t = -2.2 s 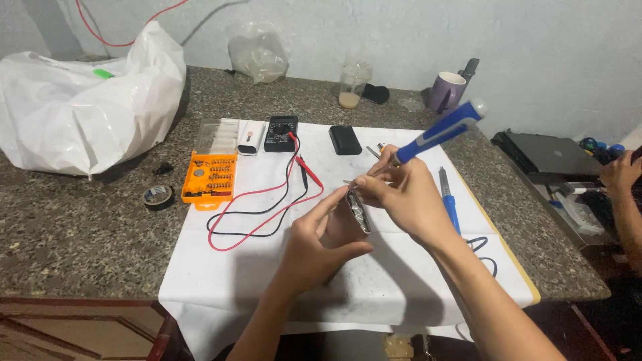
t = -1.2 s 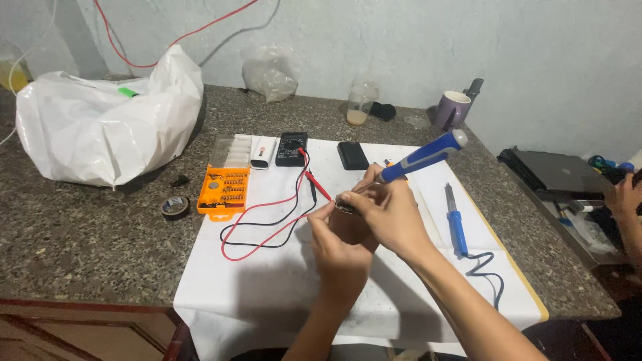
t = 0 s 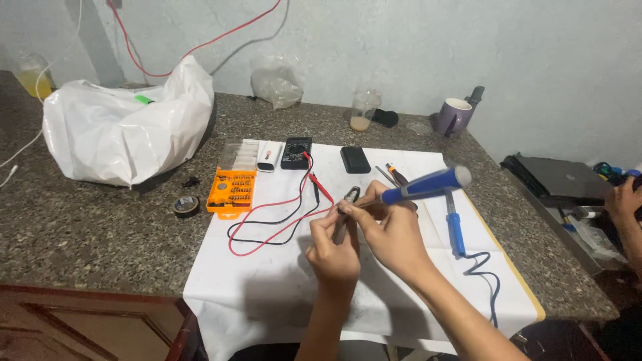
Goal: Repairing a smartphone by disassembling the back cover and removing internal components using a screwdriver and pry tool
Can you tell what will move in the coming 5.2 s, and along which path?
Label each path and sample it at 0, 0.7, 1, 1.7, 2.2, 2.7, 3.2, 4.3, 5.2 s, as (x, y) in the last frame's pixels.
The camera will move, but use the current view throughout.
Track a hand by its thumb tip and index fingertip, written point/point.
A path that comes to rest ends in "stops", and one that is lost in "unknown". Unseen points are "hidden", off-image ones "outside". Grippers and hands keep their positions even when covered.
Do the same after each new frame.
rose-gold metal power bank: (345, 211) (355, 223) (352, 222) (347, 187) (349, 178) (370, 207) (369, 229) stops
blue-handled screwdriver: (406, 192) (459, 195) (417, 193) (413, 168) (413, 168) (413, 168) (413, 168) (428, 214) (433, 202)
orange and black bit screwdriver: (396, 175) (396, 175) (396, 175) (396, 175) (396, 175) (396, 175) (396, 175) (396, 175) (433, 202)
left hand: (351, 211)/(339, 217) (356, 218)/(344, 211) (352, 218)/(338, 207) (349, 178)/(345, 164) (354, 185)/(353, 165) (376, 209)/(373, 200) (371, 256)/(389, 248) (360, 251)/(387, 237) (357, 281)/(382, 228)
right hand: (342, 209)/(354, 211) (412, 230)/(425, 224) (407, 241)/(413, 237) (433, 213)/(440, 210) (361, 184)/(361, 166) (371, 213)/(372, 195) (412, 225)/(402, 216) (418, 190)/(420, 182) (400, 196)/(416, 207)

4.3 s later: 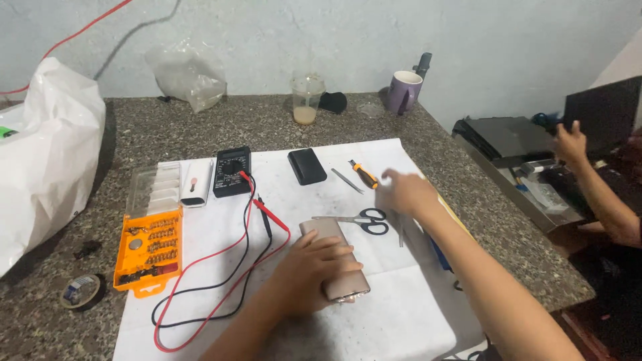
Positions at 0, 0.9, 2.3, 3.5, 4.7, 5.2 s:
rose-gold metal power bank: (335, 259) (335, 263) (329, 260) (317, 255) (332, 274) (328, 273)
blue-handled screwdriver: (400, 221) (402, 200) stops
orange and black bit screwdriver: (364, 175) (411, 232) (375, 276) hidden (366, 180) (366, 180)
black power bank: (307, 166) (307, 166) (307, 166) (307, 166) (404, 249) (369, 260)
left hand: (332, 289)/(361, 269) (334, 334)/(353, 256) (346, 284)/(340, 279) (352, 239)/(338, 249) (341, 252)/(335, 250) (324, 239)/(318, 245)
right hand: (384, 191)/(385, 180) (371, 232)/(394, 245) (354, 267)/(375, 280) (355, 166)/(352, 147) (392, 247)/(394, 244) (368, 276)/(357, 238)

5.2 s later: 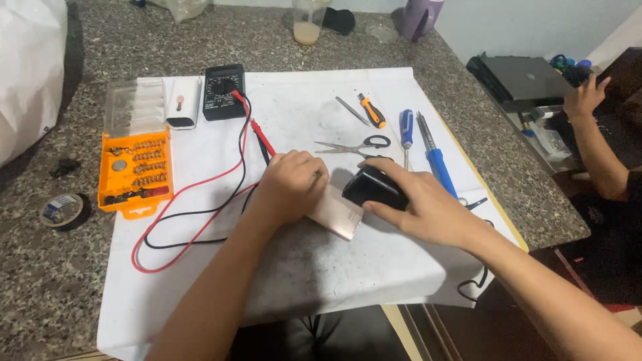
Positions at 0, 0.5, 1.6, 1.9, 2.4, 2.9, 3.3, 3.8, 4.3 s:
orange and black bit screwdriver: (372, 111) (372, 111) (372, 111) (372, 111) (372, 111) (372, 111) (366, 107) (367, 154) (339, 173)
black power bank: (375, 190) (365, 201) (382, 182) (366, 194) (367, 128) (294, 102) stops
left hand: (324, 171)/(317, 177) (324, 176)/(315, 181) (327, 175)/(314, 182) (328, 172)/(313, 181) (331, 186)/(319, 183) (374, 213)/(342, 196) (344, 177)/(339, 175) (335, 163)/(330, 168) (337, 175)/(322, 177)
right hand: (373, 207)/(363, 168) (362, 216)/(348, 178) (371, 201)/(368, 160) (362, 209)/(352, 170) (351, 138)/(361, 94) (305, 99)/(313, 87) (369, 106)/(376, 111) (366, 114)/(365, 109) (338, 141)/(350, 168)

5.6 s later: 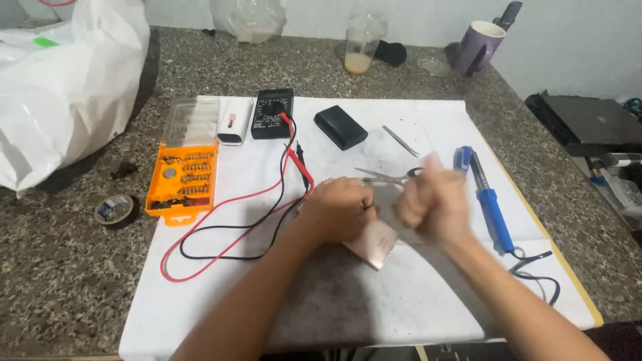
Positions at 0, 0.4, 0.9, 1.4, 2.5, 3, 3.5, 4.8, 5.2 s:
rose-gold metal power bank: (362, 236) (368, 237) (370, 239) (342, 241) (322, 319) (308, 360) outside (407, 289) (405, 283)
orange and black bit screwdriver: (409, 208) (407, 225) (439, 228) (466, 237) (509, 303) (491, 309) (551, 332) outside outside
left hand: (374, 206)/(361, 208) (380, 211)/(363, 214) (385, 248)/(384, 221) (396, 276)/(382, 245) (233, 298)/(311, 287) outside/(288, 294) unknown
right hand: (434, 156)/(435, 206) (409, 166)/(418, 213) (412, 195)/(408, 220) (454, 188)/(438, 220) (482, 267)/(472, 189) (464, 268)/(441, 252) outside/(493, 229) (560, 317)/(527, 282) (516, 297)/(501, 270)

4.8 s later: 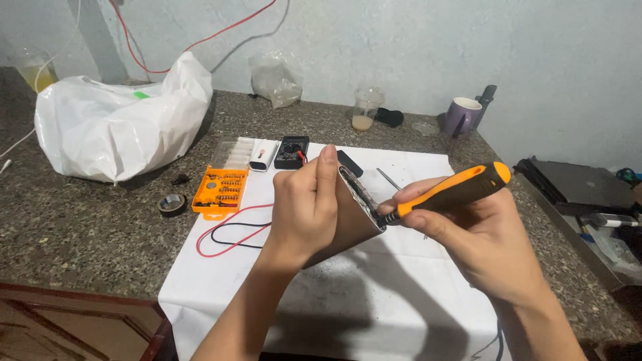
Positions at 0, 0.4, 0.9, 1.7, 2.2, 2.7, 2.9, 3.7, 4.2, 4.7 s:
rose-gold metal power bank: (347, 221) (348, 220) (343, 210) (317, 242) (316, 243) (317, 244) (314, 245) (357, 182) (365, 189) (365, 189)
orange and black bit screwdriver: (444, 195) (434, 191) (417, 189) (435, 184) (364, 169) stops
left hand: (330, 154)/(335, 185) (330, 159)/(324, 194) (323, 164)/(327, 192) (354, 225)/(342, 226) (357, 219)/(338, 230) (357, 221)/(338, 232) (361, 219)/(338, 229) (340, 161)/(357, 174) (374, 194)/(374, 176) (369, 192)/(374, 176)
right hand: (407, 215)/(397, 203) (398, 218)/(393, 206) (370, 201)/(385, 195) (423, 161)/(434, 171) (372, 171)/(372, 168) (338, 176)/(348, 163) (364, 183)/(369, 171) (369, 195)/(369, 177) (378, 192)/(375, 180) (378, 192)/(379, 179)

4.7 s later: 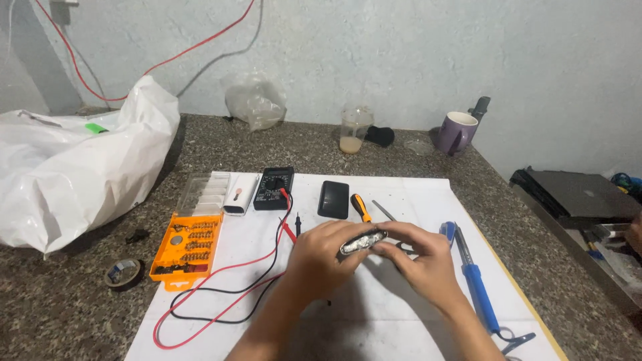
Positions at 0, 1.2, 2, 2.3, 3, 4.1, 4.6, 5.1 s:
rose-gold metal power bank: (362, 244) (341, 217) (337, 284) stops
orange and black bit screwdriver: (361, 209) (361, 209) (368, 208) (348, 199) (315, 226) (319, 225) (326, 224) (329, 228)
left hand: (367, 248)/(373, 227) (354, 225)/(345, 205) (301, 221)/(293, 229) (196, 213)/(206, 213) (189, 244)/(204, 243) (190, 247)/(205, 233) (178, 257)/(190, 250) (178, 255)/(190, 254)
right hand: (378, 245)/(378, 228) (377, 210)/(371, 205) (367, 219)/(376, 218) (330, 205)/(335, 203) (314, 227)/(306, 221) (320, 224)/(314, 214) (328, 224)/(323, 213) (323, 225)/(324, 215)

